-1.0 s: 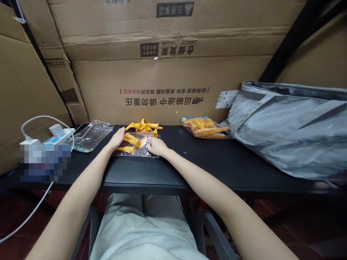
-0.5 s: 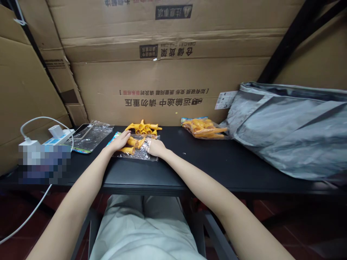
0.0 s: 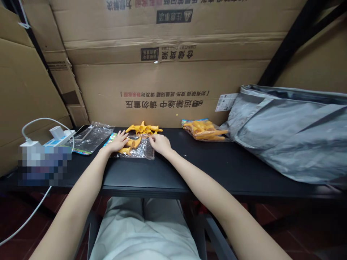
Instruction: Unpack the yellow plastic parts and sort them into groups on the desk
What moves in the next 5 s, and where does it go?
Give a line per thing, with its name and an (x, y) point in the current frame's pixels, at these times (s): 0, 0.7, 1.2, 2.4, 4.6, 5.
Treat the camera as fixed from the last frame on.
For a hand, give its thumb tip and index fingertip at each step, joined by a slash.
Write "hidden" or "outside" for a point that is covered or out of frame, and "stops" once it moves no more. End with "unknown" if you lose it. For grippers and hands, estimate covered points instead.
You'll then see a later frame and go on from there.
yellow plastic chicken foot: (155, 130) (156, 131) (156, 141) (154, 142) (135, 146) (129, 145)
right hand: (151, 138)/(150, 140) (159, 142)/(154, 141) (160, 139)/(156, 137) (162, 142)/(160, 143) (145, 149)/(143, 150) (157, 139)/(151, 131)

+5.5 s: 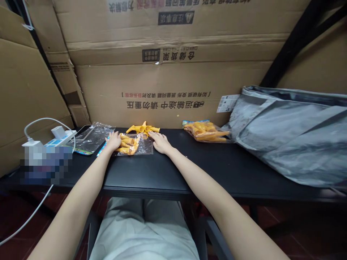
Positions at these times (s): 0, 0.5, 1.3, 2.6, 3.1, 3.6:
yellow plastic chicken foot: (149, 133) (151, 134) (152, 135) (150, 142) (139, 143) (137, 144)
yellow plastic chicken foot: hidden hidden (163, 133) (181, 136) stops
right hand: (155, 142)/(147, 133) (155, 138)/(151, 133) (157, 139)/(153, 135) (157, 144)/(154, 140) (143, 146)/(142, 142) (139, 147)/(137, 143)

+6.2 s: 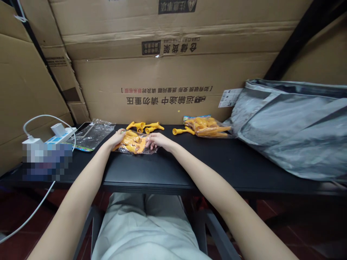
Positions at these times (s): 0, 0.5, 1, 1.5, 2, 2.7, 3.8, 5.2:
clear plastic bag with colorful header: (134, 144) (138, 145) (153, 147) (155, 146) (154, 145) (150, 147) (149, 148) (156, 144)
left hand: (128, 131)/(127, 130) (128, 136)/(131, 130) (137, 140)/(139, 140) (137, 140)/(140, 140) unknown
right hand: (147, 140)/(148, 141) (154, 138)/(156, 142) (171, 133)/(176, 140) (172, 131)/(172, 131) (169, 128)/(171, 130) (160, 132)/(161, 131) unknown

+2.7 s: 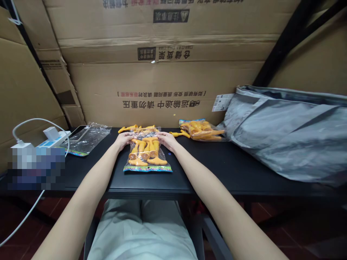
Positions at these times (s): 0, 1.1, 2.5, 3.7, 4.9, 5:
clear plastic bag with colorful header: (146, 151) (145, 152) (151, 147) hidden (203, 128) (203, 128)
left hand: (136, 136)/(135, 135) (128, 139)/(131, 140) (124, 132)/(128, 133) (123, 133)/(126, 130) (118, 138)/(110, 132) (116, 138)/(108, 134)

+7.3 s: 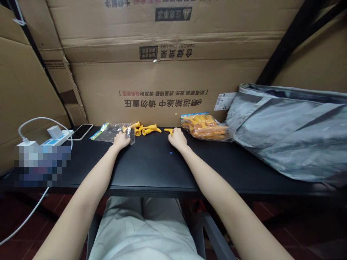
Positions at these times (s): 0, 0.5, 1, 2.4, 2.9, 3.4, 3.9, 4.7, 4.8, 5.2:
clear plastic bag with colorful header: (112, 133) (108, 131) hidden (117, 135) (119, 137) (123, 140) (129, 140) (144, 142) stops
yellow plastic chicken foot: (170, 131) (171, 131) (171, 131) (146, 142) (144, 142) (142, 147) (139, 146) stops
left hand: (128, 139)/(127, 140) (124, 133)/(124, 135) unknown
right hand: (171, 135)/(171, 132) (172, 138)/(173, 133) (172, 138)/(172, 133) (151, 145)/(148, 140) (147, 145)/(144, 140) (142, 153)/(140, 148) (144, 150)/(143, 148) (144, 156)/(141, 148) (144, 155)/(141, 149) (143, 154)/(140, 146)

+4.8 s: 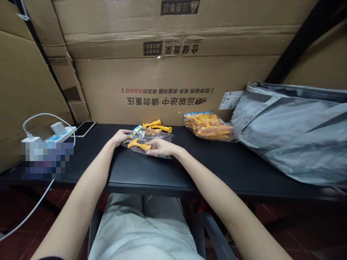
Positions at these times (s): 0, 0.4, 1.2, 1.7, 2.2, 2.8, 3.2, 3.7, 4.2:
clear plastic bag with colorful header: (146, 140) (148, 141) (146, 142) (132, 137) (132, 138) (134, 138) stops
yellow plastic chicken foot: (140, 145) (139, 145) (139, 148) (128, 144) stops
yellow plastic chicken foot: (164, 129) (164, 129) (164, 129) (164, 129) (164, 129) (170, 128) (172, 129) (178, 124) (163, 130)
yellow plastic chicken foot: hidden hidden hidden (155, 132) (155, 132) (162, 130) (166, 134) (161, 132) (161, 132)
left hand: (133, 139)/(135, 132) (134, 138)/(135, 133) (141, 136)/(141, 130) (124, 131)/(122, 127) (125, 132)/(123, 128) unknown
right hand: (147, 153)/(143, 147) (145, 152)/(143, 144) (146, 148)/(142, 143) (164, 135)/(162, 126) (158, 136)/(154, 129) (161, 134)/(162, 136) (171, 136)/(171, 133) (174, 123)/(178, 123) (164, 129)/(167, 126)

